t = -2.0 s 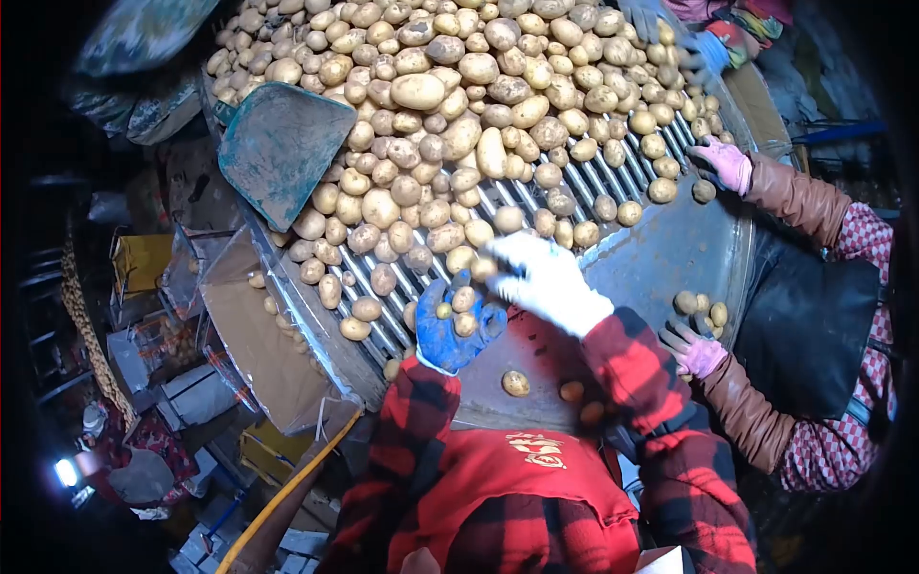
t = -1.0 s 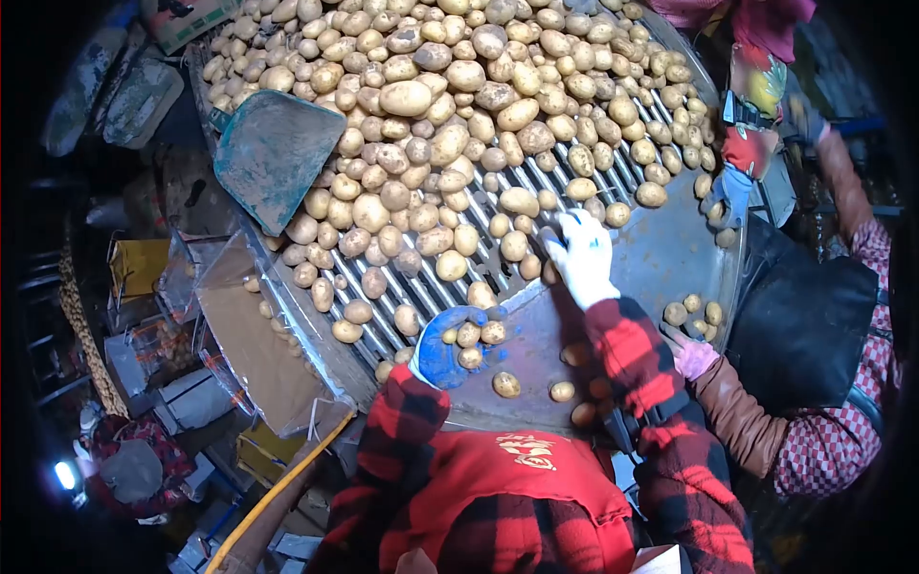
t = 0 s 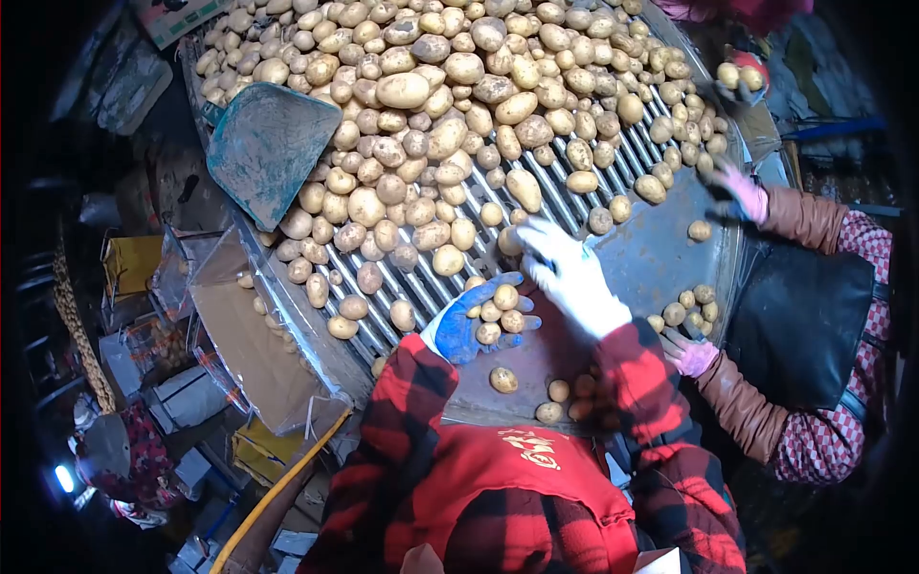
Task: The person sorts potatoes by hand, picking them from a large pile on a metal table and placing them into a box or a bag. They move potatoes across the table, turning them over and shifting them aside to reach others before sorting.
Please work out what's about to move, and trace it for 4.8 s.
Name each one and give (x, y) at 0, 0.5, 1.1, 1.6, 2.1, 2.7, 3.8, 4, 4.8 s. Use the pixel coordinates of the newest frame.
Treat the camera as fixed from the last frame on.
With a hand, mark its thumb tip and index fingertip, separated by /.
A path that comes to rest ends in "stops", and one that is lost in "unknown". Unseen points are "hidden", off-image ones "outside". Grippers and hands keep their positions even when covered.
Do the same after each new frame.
handful of small potatoes: (497, 313) (467, 296) (466, 274) (408, 295) (396, 304) (390, 299) (449, 272) (466, 257) (472, 276)
left hand: (488, 285)/(518, 282) (444, 277)/(464, 273) (437, 254)/(464, 248) (368, 287)/(388, 293) (389, 315)/(393, 313) (427, 320)/(422, 309) (478, 274)/(478, 269) (500, 260)/(500, 254) (494, 304)/(487, 274)
right hand: (530, 263)/(518, 235) (493, 252)/(484, 220) (499, 283)/(489, 243) (458, 222)/(448, 198) (424, 218)/(418, 201) (430, 216)/(424, 202) (637, 110)/(638, 104) (646, 134)/(649, 134) (626, 134)/(603, 116)

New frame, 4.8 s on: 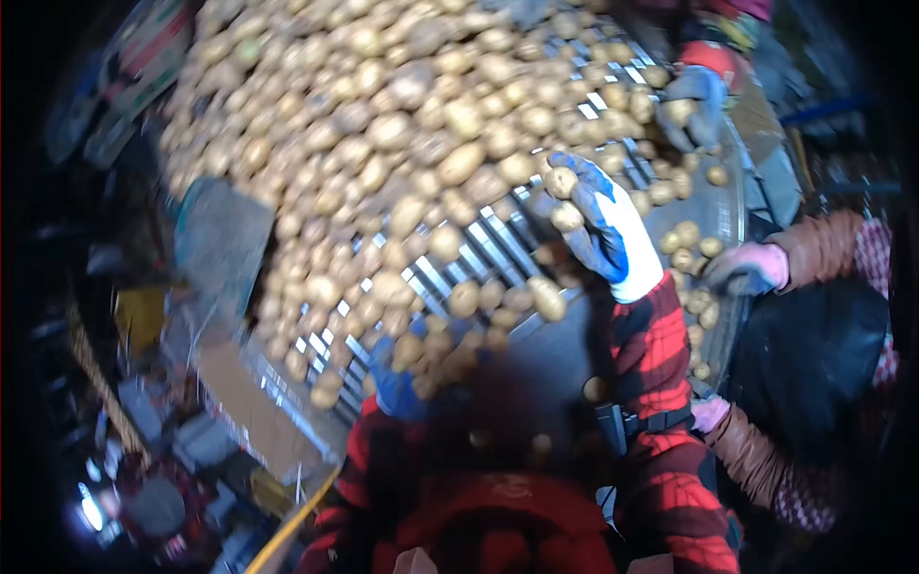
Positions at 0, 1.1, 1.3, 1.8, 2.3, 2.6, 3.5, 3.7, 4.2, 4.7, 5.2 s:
handful of small potatoes: (428, 357) (375, 514) hidden hidden hidden hidden hidden hidden hidden hidden hidden
handful of oblong potatoes: hidden hidden hidden hidden (484, 420) (463, 415) (414, 391) (411, 468) (263, 439) hidden hidden
left hand: (451, 385)/(444, 352) (367, 506)/(375, 498) (377, 493)/(384, 487) (419, 452)/(444, 437) (480, 397)/(492, 375) (451, 406)/(472, 382) (373, 396)/(407, 376) (380, 461)/(406, 461) (270, 470)/(275, 451) (399, 464)/(414, 455) (455, 354)/(465, 333)
right hand: (574, 200)/(548, 174) (379, 519)/(362, 496) (406, 510)/(389, 499) (443, 384)/(427, 362) (545, 325)/(542, 293) (418, 336)/(403, 299) (406, 235)/(382, 217) (404, 256)/(399, 240) (287, 458)/(269, 430) (498, 397)/(488, 370) (497, 315)/(491, 287)

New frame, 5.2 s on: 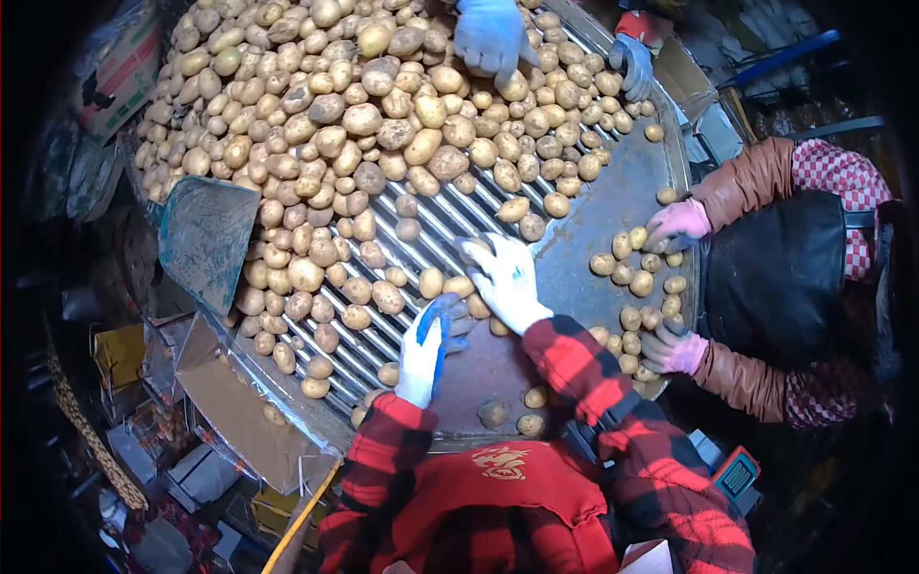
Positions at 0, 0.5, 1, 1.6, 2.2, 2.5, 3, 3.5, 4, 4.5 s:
handful of round potatoes: hidden (439, 332) (482, 325) (486, 285) (486, 260) (482, 238) (481, 270) (423, 280) (399, 307) (434, 390)
handful of large potatoes: hidden hidden hidden hidden hidden hidden hidden hidden (492, 124) (483, 238)
left hand: (439, 311)/(444, 295) (424, 301)/(446, 307) (477, 288)/(496, 302) (482, 260)/(508, 247) (462, 234)/(507, 223) (446, 212)/(494, 198) (443, 234)/(495, 229) (470, 291)/(468, 256) (441, 300)/(436, 271) (422, 387)/(423, 366)
right hand: (473, 270)/(463, 243) (517, 245)/(521, 205) (533, 163)/(536, 132) (542, 149)/(538, 127) (572, 89)/(569, 63) (551, 175)/(546, 144) (540, 198)/(535, 166) (511, 176)/(507, 159) (488, 144)/(478, 120) (489, 238)/(462, 227)

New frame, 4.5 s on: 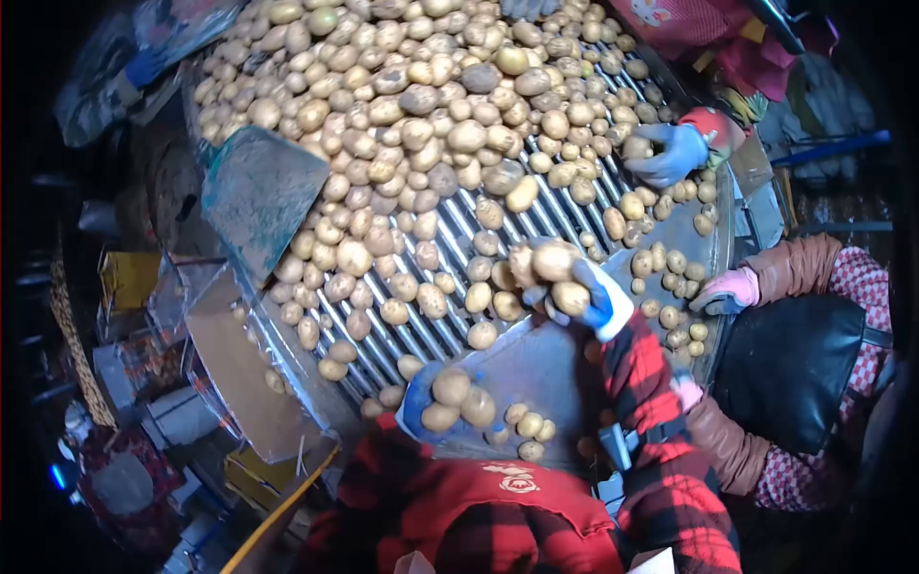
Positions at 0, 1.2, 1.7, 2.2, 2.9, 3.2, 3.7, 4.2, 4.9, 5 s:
handful of round potatoes: (457, 400) (278, 444) hidden hidden hidden hidden hidden hidden hidden hidden
handful of large potatoes: (550, 271) (220, 418) hidden hidden hidden hidden hidden hidden hidden hidden
smooth oblong potato: hidden hidden hidden hidden hidden hidden (499, 323) (485, 353) (509, 337) (506, 331)
dirt-speckled potato: hidden hidden hidden hidden (573, 217) (573, 217) (573, 217) (584, 250) (595, 294) (586, 284)
left hand: (446, 395)/(450, 375) (287, 440)/(276, 424) (209, 428)/(214, 425) (356, 475)/(368, 470) (555, 344)/(566, 306) (536, 400)/(549, 378) (496, 307)/(513, 292) (494, 320)/(510, 303) (517, 298)/(539, 285) (517, 296)/(541, 288)
right hand: (559, 274)/(530, 254) (224, 437)/(207, 396) (460, 449)/(452, 428) (444, 363)/(433, 327) (581, 396)/(594, 369) (593, 229)/(597, 204) (523, 285)/(519, 238) (529, 239)/(542, 201) (648, 170)/(653, 145) (644, 184)/(653, 158)

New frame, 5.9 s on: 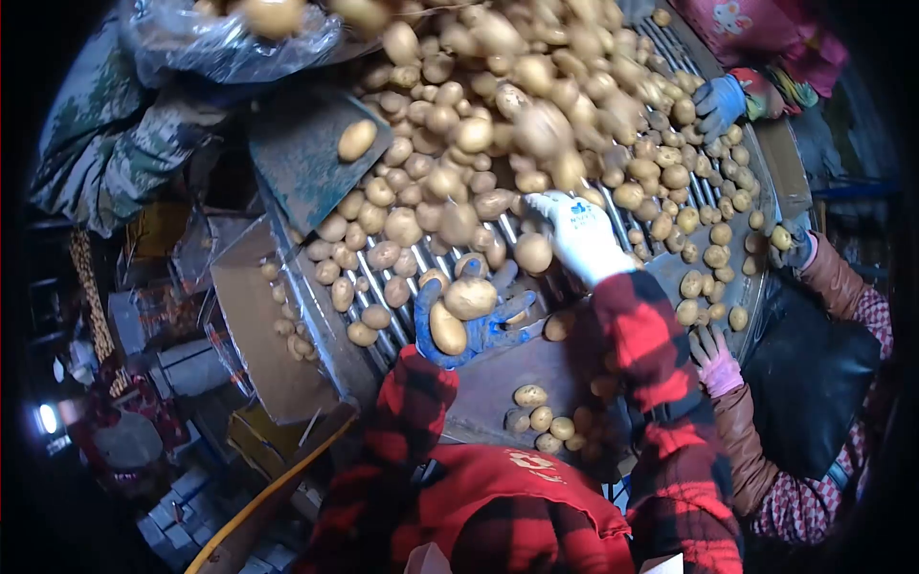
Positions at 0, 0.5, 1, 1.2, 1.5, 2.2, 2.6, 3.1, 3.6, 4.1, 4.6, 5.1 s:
smooth oblong potato: (447, 329) (441, 393) (418, 424) (417, 440) (342, 474) hidden hidden hidden hidden hidden hidden hidden
dirt-speckled potato: (470, 297) (442, 394) (398, 443) (404, 463) (328, 469) hidden hidden hidden hidden hidden hidden hidden
slim oblong potato: hidden hidden (464, 419) (463, 442) (370, 456) hidden hidden hidden hidden hidden hidden hidden
brown oval potato: hidden hidden (523, 291) (515, 296) (405, 381) hidden hidden hidden hidden hidden hidden hidden
large speckled potato: hidden hidden hidden hidden hidden (519, 312) (519, 312) (555, 384) (541, 384) (437, 453) (403, 446) (376, 500)
large round potato: hidden hidden hidden hidden hidden (648, 193) (648, 193) (654, 270) (650, 364) (468, 458) (401, 443) (343, 514)
large brown potato: hidden hidden hidden hidden hidden hidden hidden hidden hidden hidden (461, 437) (432, 486)
left hand: (429, 281)/(478, 262) (440, 365)/(464, 351) (461, 409)/(469, 403) (450, 421)/(453, 424) (347, 442)/(359, 439) (385, 446)/(411, 447) (528, 384)/(551, 379) (564, 361)/(580, 349) (566, 353)/(592, 349) (463, 432)/(489, 423) (419, 409)/(453, 402) (388, 492)/(408, 478)
right hand: (538, 224)/(525, 199) (567, 253)/(559, 230) (510, 380)/(499, 350) (522, 308)/(514, 292) (408, 388)/(407, 343) (592, 361)/(626, 330) (607, 311)/(641, 305) (626, 363)/(660, 327) (636, 354)/(655, 328) (521, 363)/(510, 331) (461, 429)/(450, 399) (354, 294)/(332, 245)

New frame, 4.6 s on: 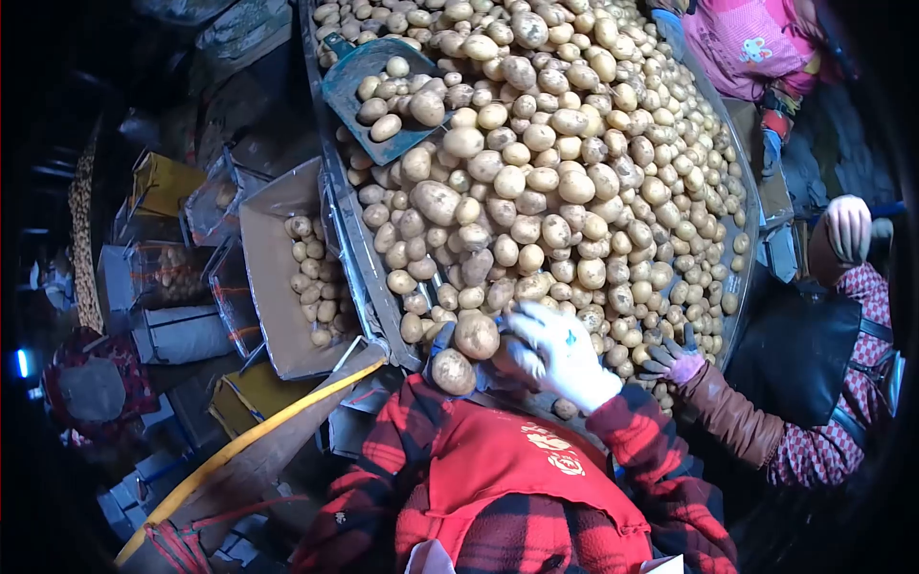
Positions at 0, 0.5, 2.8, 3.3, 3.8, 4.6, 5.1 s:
large speckled potato: (452, 372) (418, 433) hidden hidden hidden hidden hidden
large round potato: (477, 336) (413, 411) hidden hidden hidden hidden hidden
large brown potato: (514, 359) (481, 414) hidden hidden hidden hidden hidden
yellow oval potato: hidden hidden (516, 359) (540, 332) (550, 308) (598, 257) (574, 278)
round pale potato: hidden hidden hidden (599, 175) (618, 269) (620, 224) (594, 239)
large oval potato: hidden hidden hidden hidden hidden (643, 251) (620, 276)
yellow potato: hidden hidden hidden hidden hidden (711, 153) (693, 180)
left hand: (475, 329)/(506, 326) (427, 428)/(454, 409) (505, 365)/(522, 348) (549, 299)/(564, 304) (557, 273)/(577, 276) (592, 208)/(635, 213) (555, 226)/(596, 228)
right hand: (514, 352)/(508, 317) (426, 214)/(415, 167) (527, 365)/(533, 328) (606, 222)/(604, 200) (623, 278)/(626, 238) (685, 187)/(697, 162) (682, 187)/(689, 161)

